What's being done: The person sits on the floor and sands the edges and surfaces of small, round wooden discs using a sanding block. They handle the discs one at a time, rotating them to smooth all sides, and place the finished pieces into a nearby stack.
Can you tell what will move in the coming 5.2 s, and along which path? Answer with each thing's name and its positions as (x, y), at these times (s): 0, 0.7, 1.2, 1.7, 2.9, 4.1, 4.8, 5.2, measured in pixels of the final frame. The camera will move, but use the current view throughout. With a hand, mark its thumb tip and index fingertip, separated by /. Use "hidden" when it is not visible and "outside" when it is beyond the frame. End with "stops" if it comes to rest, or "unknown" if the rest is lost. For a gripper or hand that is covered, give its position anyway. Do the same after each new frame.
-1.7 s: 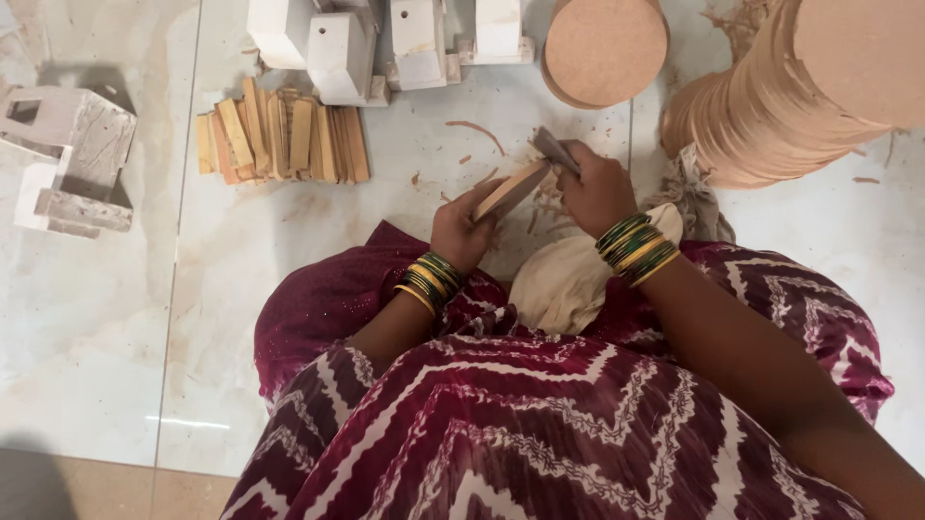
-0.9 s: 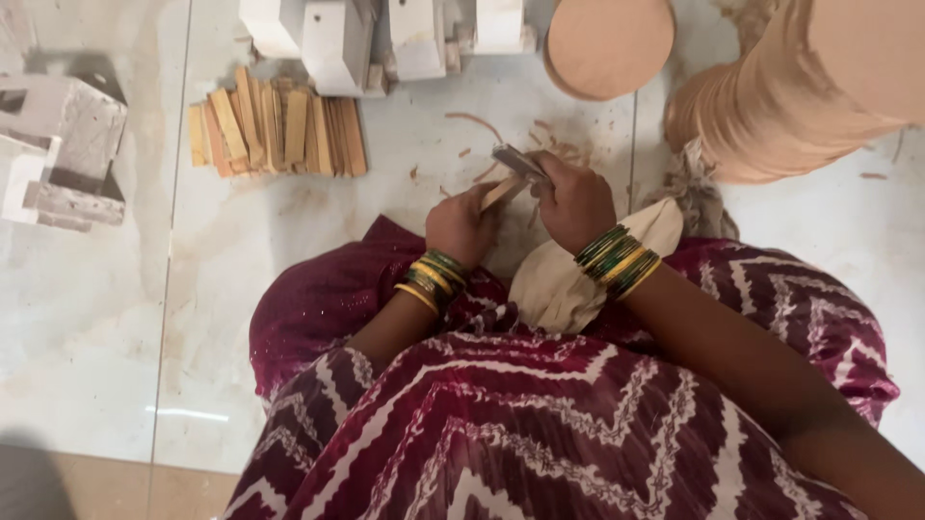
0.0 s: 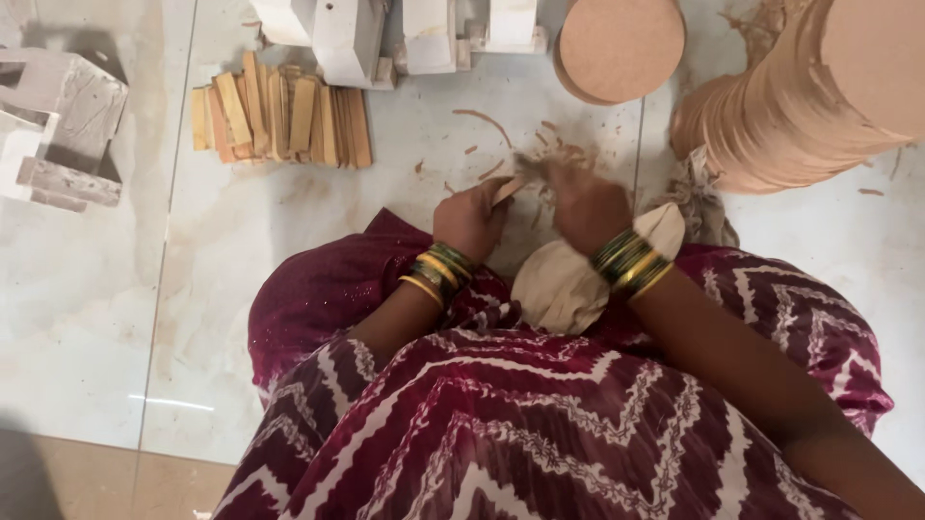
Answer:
gray sanding block: (536, 170) (538, 150) (541, 160) (586, 132) (538, 165) (578, 154) (508, 174) (559, 148)
right hand: (559, 177)/(551, 161) (557, 176)/(557, 161) (565, 180)/(559, 160) (592, 157)/(601, 139) (563, 186)/(556, 165) (578, 171)/(578, 164) (544, 185)/(539, 164) (571, 169)/(569, 149)

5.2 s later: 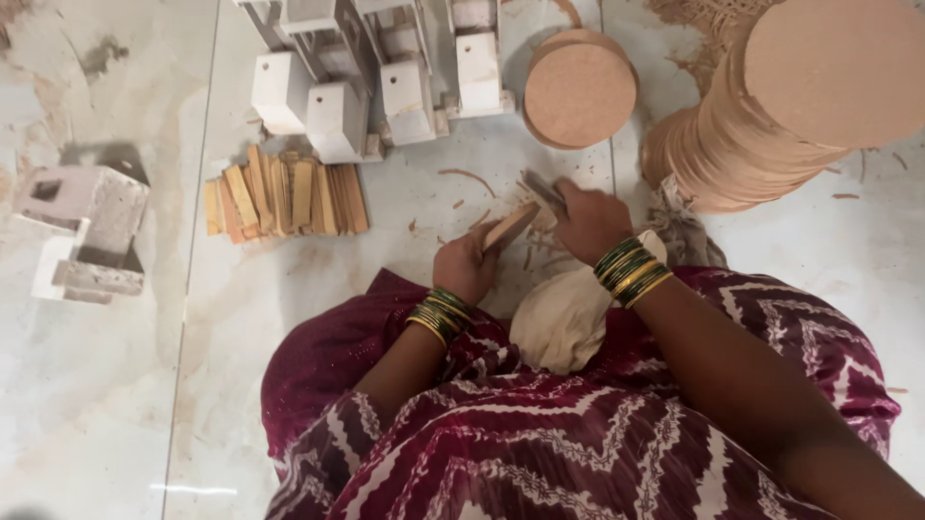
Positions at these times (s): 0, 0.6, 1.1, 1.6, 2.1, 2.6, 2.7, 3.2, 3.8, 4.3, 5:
round wooden disc: (510, 227) (516, 228) (519, 235) (513, 245) (512, 249) (511, 252) (511, 253) (505, 256) (492, 265) (504, 249) (502, 255)
gray sanding block: (543, 192) (554, 211) (544, 184) (533, 190) (523, 197) (517, 200) (516, 201) (511, 205) (518, 197) (547, 182) (538, 187)
left hand: (501, 245)/(499, 221) (501, 245)/(498, 222) (517, 248)/(512, 226) (508, 247)/(503, 238) (502, 246)/(496, 248) (500, 250)/(495, 253) (501, 252)/(494, 257) (496, 263)/(484, 263) (489, 258)/(487, 243) (468, 245)/(474, 241) (489, 245)/(488, 225)
right hand: (558, 210)/(553, 192) (565, 226)/(566, 209) (543, 199)/(539, 194) (535, 205)/(535, 197) (526, 210)/(529, 197) (524, 215)/(523, 199) (524, 216)/(523, 199) (519, 220)/(517, 200) (526, 213)/(525, 198) (550, 197)/(551, 189) (540, 205)/(540, 197)

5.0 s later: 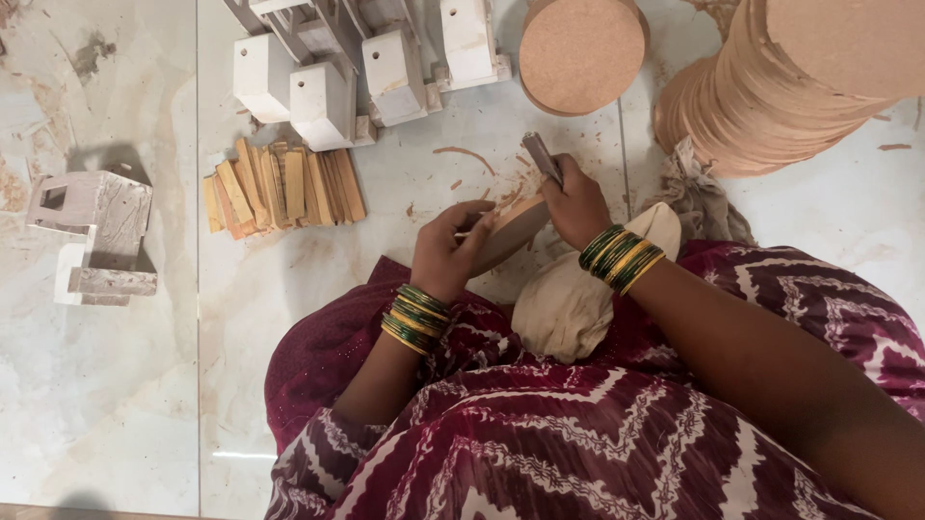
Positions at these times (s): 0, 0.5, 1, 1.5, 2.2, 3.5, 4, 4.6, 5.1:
round wooden disc: (507, 234) (510, 235) (508, 203) (515, 213) (514, 223) (522, 219) (519, 215) (525, 209) (528, 212)
gray sanding block: (543, 159) (550, 158) (555, 152) (537, 170) (502, 202) (524, 181) (531, 173) (524, 177) (518, 176)
left hand: (491, 226)/(489, 205) (492, 241)/(484, 214) (498, 230)/(494, 195) (510, 230)/(505, 211) (517, 233)/(513, 212) (518, 233)/(511, 220) (510, 229)/(505, 208) stops
right hand: (546, 178)/(547, 168) (548, 171)/(555, 171) (556, 167)/(558, 161) (551, 171)/(551, 156) (541, 202)/(526, 192) (541, 186)/(543, 173) (540, 179)/(542, 174) (548, 181)/(539, 172) (554, 185)/(540, 175)

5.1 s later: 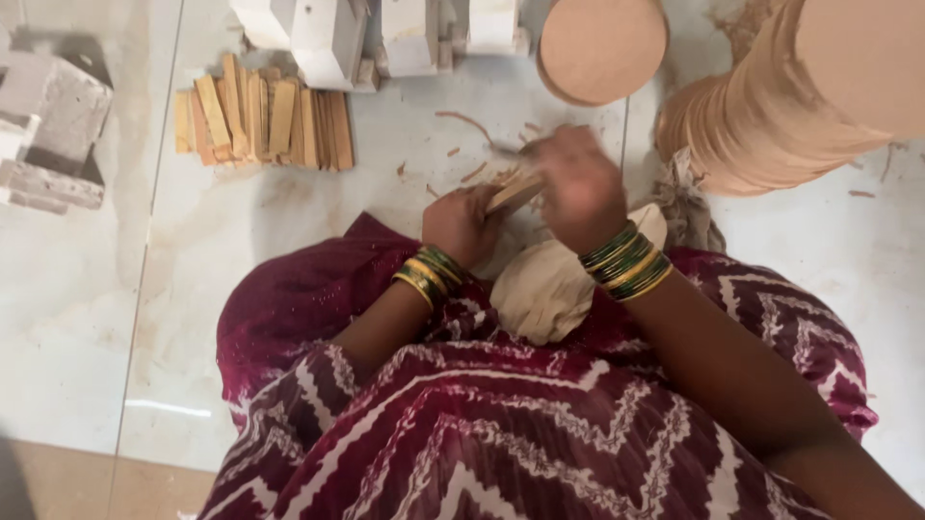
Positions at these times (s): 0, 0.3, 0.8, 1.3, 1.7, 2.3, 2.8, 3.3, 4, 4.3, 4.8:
round wooden disc: (516, 194) (509, 196) (500, 194) (511, 194) (506, 179) (507, 185) (501, 183) (513, 185) (565, 183) (565, 180) (557, 171)
gray sanding block: (516, 153) (573, 124) (544, 141) (538, 159) (562, 139) (531, 150) (540, 163) (547, 147) (594, 160) (593, 150) (586, 143)
left hand: (502, 208)/(501, 188) (496, 208)/(494, 189) (485, 185)/(466, 167) (535, 240)/(499, 154) (491, 204)/(494, 169) (498, 201)/(497, 175) (490, 206)/(495, 170) (502, 206)/(501, 181) (542, 205)/(550, 180) stops
right hand: (550, 169)/(538, 157) (568, 141)/(575, 132) (533, 166)/(525, 142) (518, 173)/(530, 153) (558, 163)/(553, 128) (545, 152)/(532, 125) (543, 158)/(542, 126) (552, 124)/(557, 132) (592, 116)/(596, 136) (602, 123)/(604, 147) (600, 113)/(601, 126)

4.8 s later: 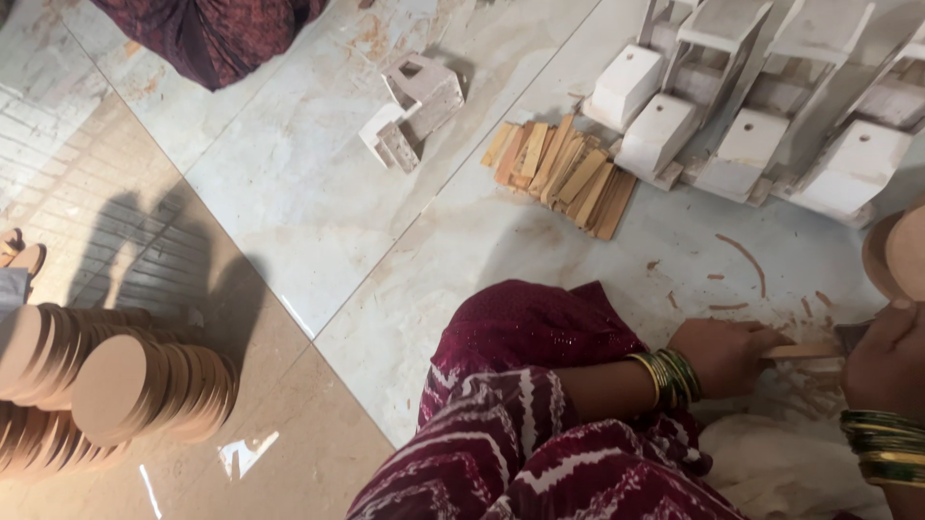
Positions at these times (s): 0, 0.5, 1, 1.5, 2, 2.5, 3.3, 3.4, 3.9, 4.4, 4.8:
round wooden disc: (802, 348) (812, 354) (809, 355) (748, 331) (721, 331) (725, 332) (720, 324) (716, 318) (714, 363) (738, 354) (729, 356)
gray sanding block: (853, 338) (864, 340) (861, 346) (839, 333) (814, 319) (851, 324) (793, 310) (871, 328) (799, 328) (814, 320) (811, 316)
left hand: (770, 369)/(790, 351) (776, 371)/(797, 351) (768, 368)/(788, 346) (715, 352)/(732, 331) (694, 344)/(708, 317) (699, 344)/(713, 318) (692, 335)/(696, 313) (700, 325)/(704, 297) (714, 353)/(711, 323) (722, 364)/(736, 337) (711, 364)/(732, 339)
right hand: (896, 320)/(884, 331) (888, 324)/(868, 343) (904, 325)/(885, 336) (858, 310)/(874, 305) (854, 296)/(849, 307) (886, 295)/(865, 304) (829, 295)/(824, 293) (906, 308)/(882, 311) (820, 290)/(825, 308) (827, 290)/(812, 308) (819, 286)/(808, 300)

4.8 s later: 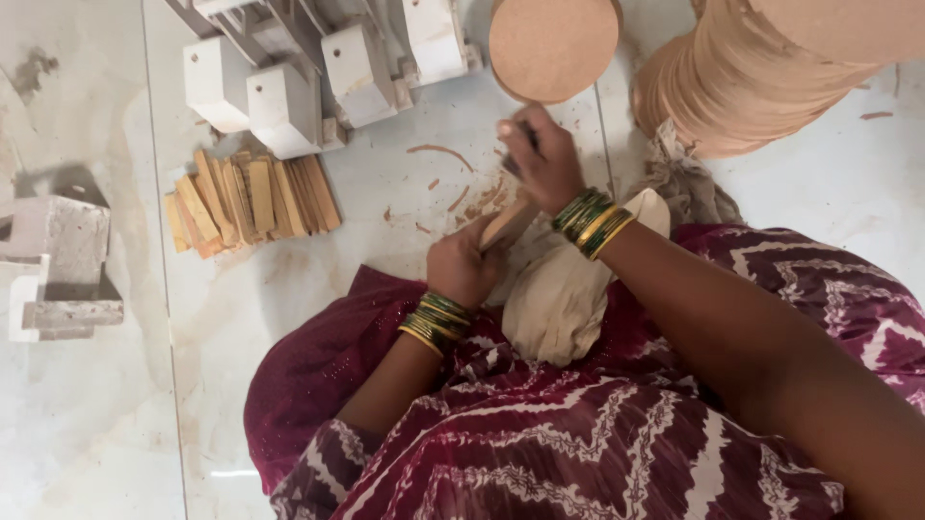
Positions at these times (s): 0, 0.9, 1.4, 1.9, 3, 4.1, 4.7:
round wooden disc: (509, 225) (494, 227) (471, 238) (478, 251) (484, 229) (490, 233) (482, 236)
gray sanding block: (520, 152) (474, 178) (449, 193) (441, 204) hidden (506, 152) (472, 176)
left hand: (504, 242)/(499, 212) (495, 243)/(486, 205) (476, 237)/(463, 216) (476, 244)/(473, 216) (477, 247)/(464, 201) (476, 251)/(470, 210) (477, 249)/(475, 221)
right hand: (503, 128)/(510, 142) (499, 148)/(493, 158) (463, 154)/(468, 159) (451, 175)/(457, 172) (482, 139)/(484, 146) (485, 110)/(488, 135) (461, 148)/(463, 159)

